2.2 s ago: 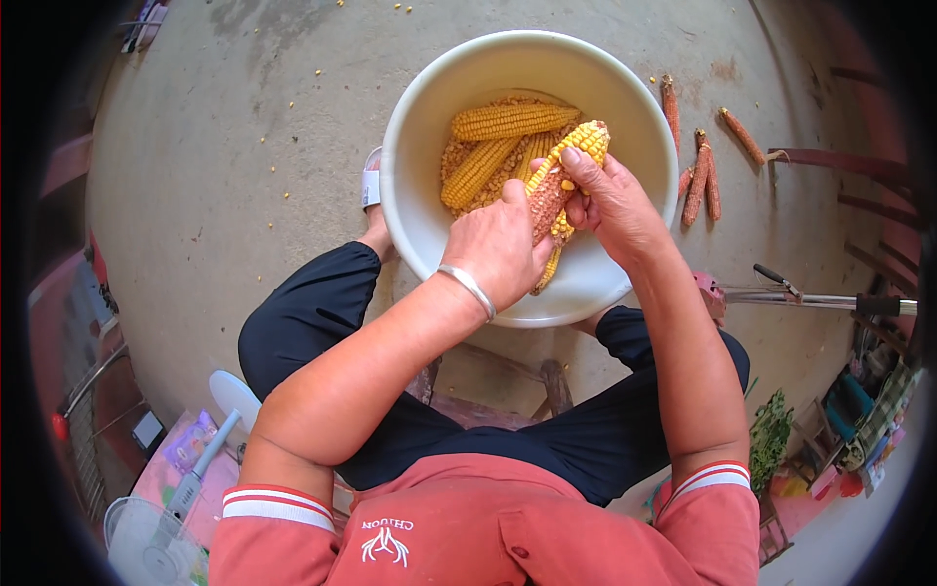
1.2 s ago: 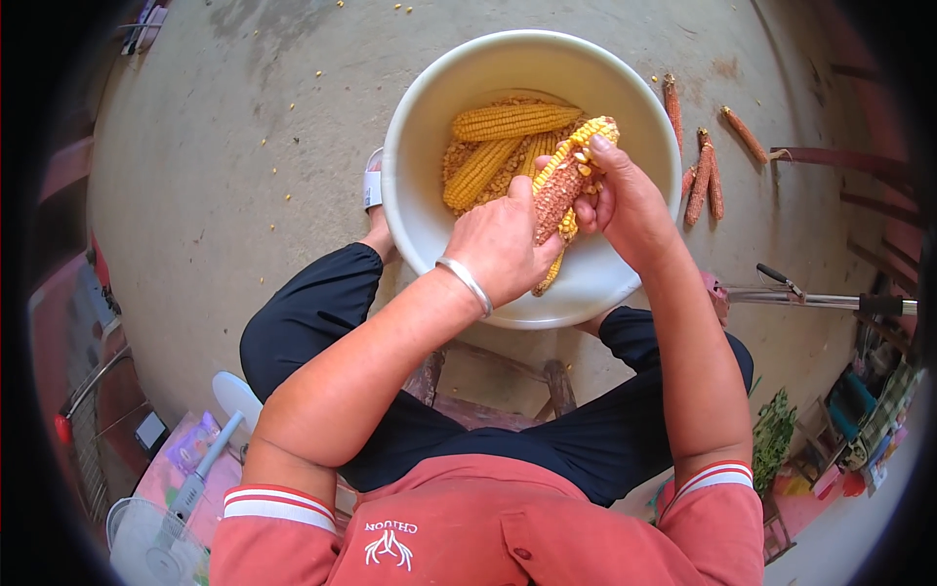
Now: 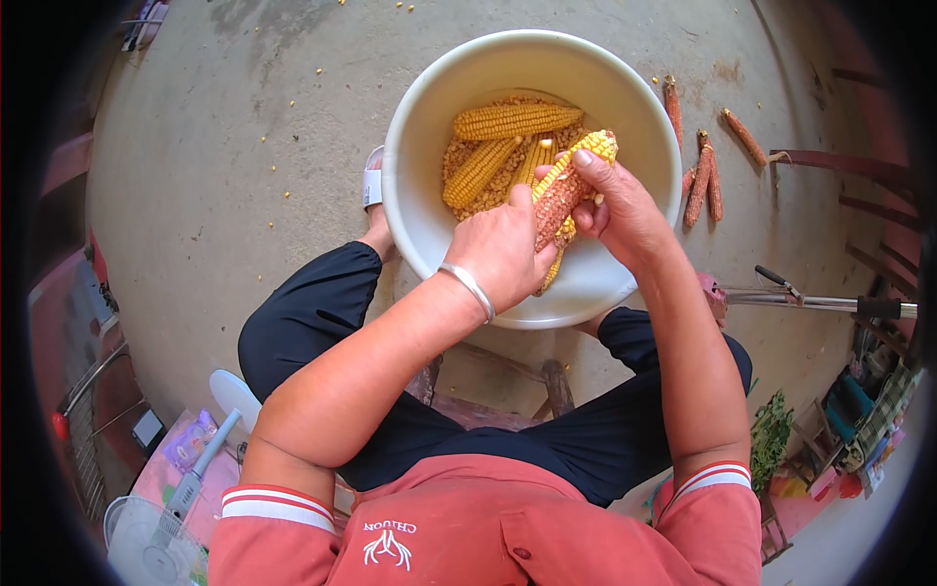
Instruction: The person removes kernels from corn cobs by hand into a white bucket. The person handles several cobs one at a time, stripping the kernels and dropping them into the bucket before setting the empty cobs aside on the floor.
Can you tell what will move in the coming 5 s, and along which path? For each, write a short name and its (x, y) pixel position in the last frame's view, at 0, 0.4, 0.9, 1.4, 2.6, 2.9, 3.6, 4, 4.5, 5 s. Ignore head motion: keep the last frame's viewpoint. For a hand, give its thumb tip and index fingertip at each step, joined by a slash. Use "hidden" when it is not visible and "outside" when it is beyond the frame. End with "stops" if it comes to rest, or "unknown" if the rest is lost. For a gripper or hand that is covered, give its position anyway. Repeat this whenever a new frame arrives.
partly shelled red corn cob: (556, 196) (559, 199) (555, 206) (556, 212) (559, 214) (562, 220) (557, 213) stops
left hand: (546, 246)/(518, 211) (545, 249)/(516, 213) (546, 251)/(519, 223) (550, 255)/(520, 230) (546, 260)/(520, 228) (560, 261)/(545, 233) (539, 251)/(514, 219) (540, 261)/(511, 232) (570, 243)/(542, 221) (564, 245)/(531, 215)
right hand: (580, 150)/(568, 160) (599, 133)/(571, 160) (580, 161)/(563, 177) (567, 160)/(561, 173) (585, 158)/(569, 176) (612, 144)/(578, 157) (574, 163)/(580, 169) (600, 170)/(583, 178) (614, 143)/(585, 154) (594, 151)/(578, 161)

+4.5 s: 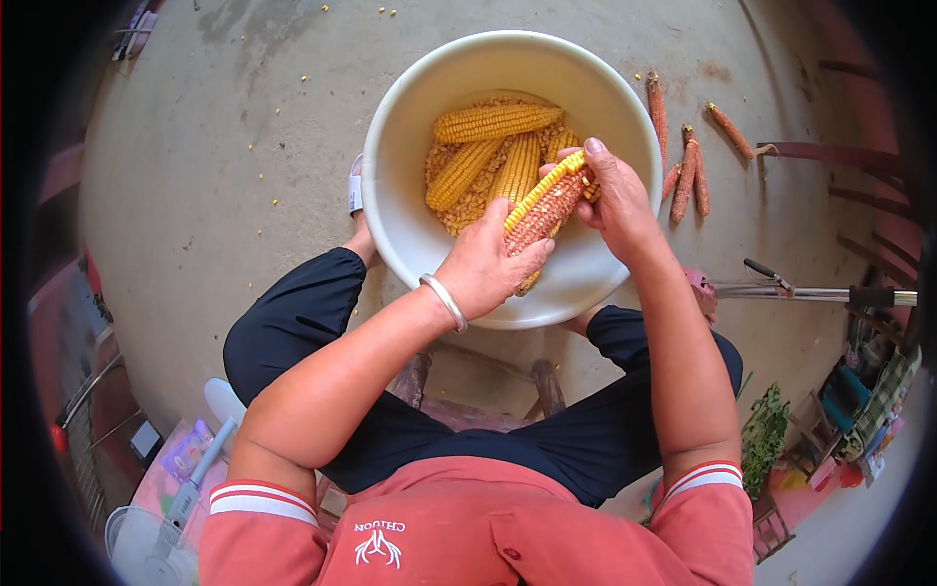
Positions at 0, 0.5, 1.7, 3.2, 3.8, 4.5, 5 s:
left hand: (550, 243)/(522, 222) (544, 244)/(510, 216) (550, 242)/(527, 216) (544, 254)/(525, 208) (480, 131)/(498, 157) (471, 121)/(511, 157) (474, 134)/(513, 153)
right hand: (592, 141)/(564, 153) (572, 150)/(557, 160) (602, 133)/(569, 141) (541, 190)/(529, 202) (557, 175)/(515, 222) (558, 184)/(515, 237) (568, 188)/(529, 243)

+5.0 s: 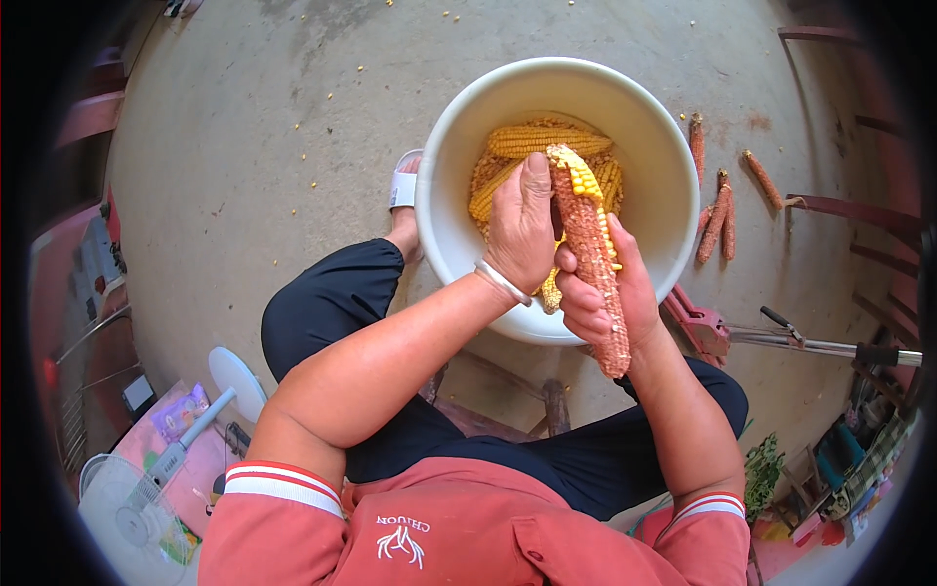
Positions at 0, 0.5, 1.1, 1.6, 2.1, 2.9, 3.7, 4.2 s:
partly shelled red corn cob: (589, 253) (583, 250) (574, 250) (577, 248) (566, 246) (569, 242) (568, 234) (567, 234)
right hand: (614, 217)/(574, 263) (612, 205)/(562, 252) (595, 206)/(552, 249) (598, 206)/(556, 241) (574, 214)/(553, 245) (569, 232)/(563, 240) (574, 237)/(566, 242) (571, 247)/(567, 243)

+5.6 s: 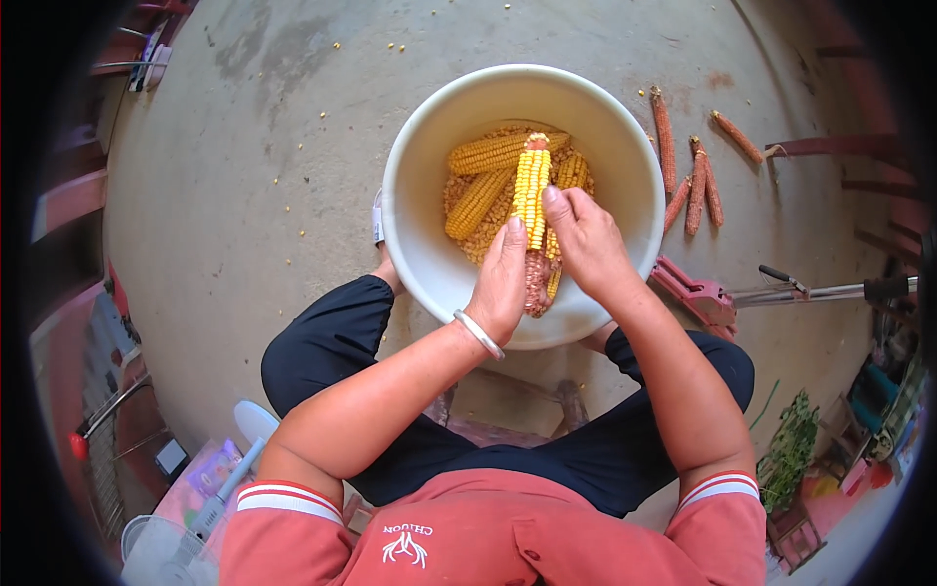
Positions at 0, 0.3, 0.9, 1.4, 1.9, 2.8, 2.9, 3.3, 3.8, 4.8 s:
partly shelled red corn cob: (534, 223) (547, 239) (542, 229) (540, 233) (528, 217) (516, 213) (522, 214) (529, 219) (524, 214) (548, 224)
left hand: (513, 215)/(548, 237) (525, 235)/(559, 272) (513, 222)/(557, 254) (514, 218)/(547, 274) (509, 208)/(544, 233) (496, 207)/(543, 241) (502, 202)/(548, 241) (506, 212)/(544, 240) (513, 206)/(549, 221) (543, 241)/(569, 262)
right hand: (542, 204)/(555, 202) (563, 197)/(565, 162) (577, 155)/(560, 185) (551, 204)/(557, 198) (541, 186)/(542, 201) (530, 222)/(532, 203) (531, 225)/(529, 204) (536, 230)/(546, 217) (531, 210)/(549, 213) (550, 226)/(548, 193)

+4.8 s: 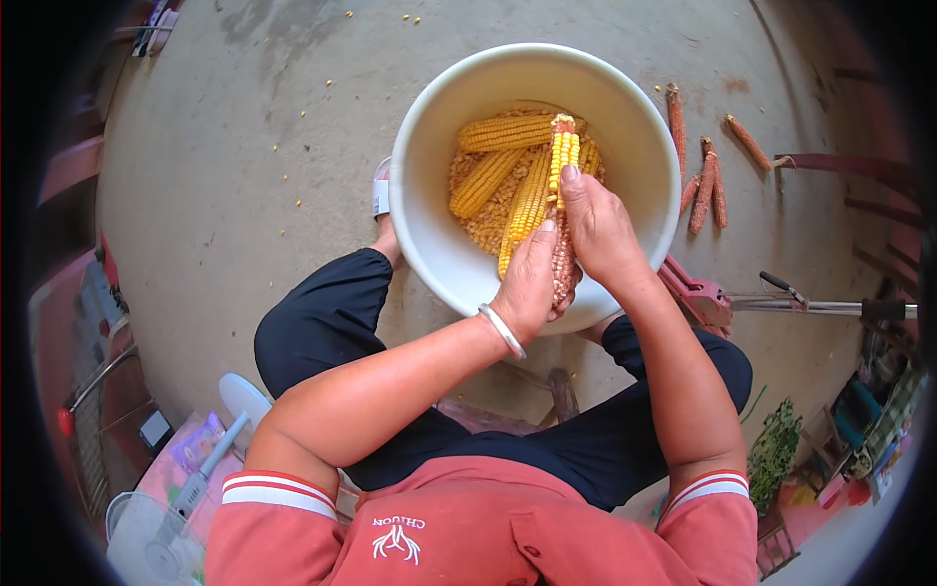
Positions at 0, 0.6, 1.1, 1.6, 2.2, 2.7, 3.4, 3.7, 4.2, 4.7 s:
partly shelled red corn cob: (561, 209) (571, 221) (569, 223) (575, 221) (577, 223) (561, 213) (559, 205) (565, 197) (570, 213) (575, 240)
left hand: (555, 226)/(579, 250) (560, 243)/(575, 266) (557, 233)/(571, 281) (568, 244)/(574, 283) (569, 243)/(574, 284) (567, 233)/(574, 265) (587, 265)/(589, 247) (583, 257)/(582, 243) (580, 272)/(567, 257) (576, 300)/(558, 281)
right hand: (562, 212)/(563, 178) (586, 156)/(572, 188) (599, 158)/(574, 169) (598, 150)/(578, 183) (590, 158)/(579, 179) (567, 171)/(570, 195) (568, 179)/(579, 202) (581, 175)/(581, 186) (577, 175)/(598, 194) (584, 166)/(598, 184)

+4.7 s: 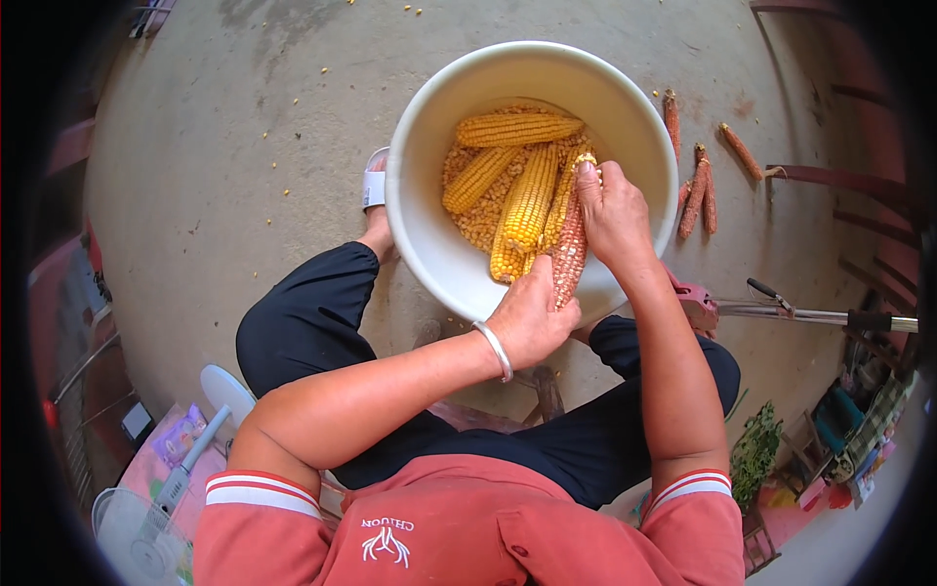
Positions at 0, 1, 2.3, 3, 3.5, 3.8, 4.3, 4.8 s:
partly shelled red corn cob: (571, 240) (703, 178) hidden hidden hidden hidden hidden hidden
full yellow corn cob: (530, 198) (542, 189) (542, 152) (540, 192) (532, 164) (528, 151) (542, 159) (551, 159)
left hand: (570, 300)/(552, 280) (565, 243)/(533, 217) (489, 129)/(478, 138) (517, 111)/(556, 150) (535, 90)/(543, 118) (532, 81)/(540, 124) (544, 94)/(555, 129) (547, 93)/(545, 127)
right hand: (584, 167)/(596, 185) (703, 166)/(710, 177) (571, 226)/(596, 203) (565, 249)/(546, 268) (555, 254)/(542, 260) (546, 238)/(537, 244) (566, 237)/(553, 238) (572, 246)/(554, 242)

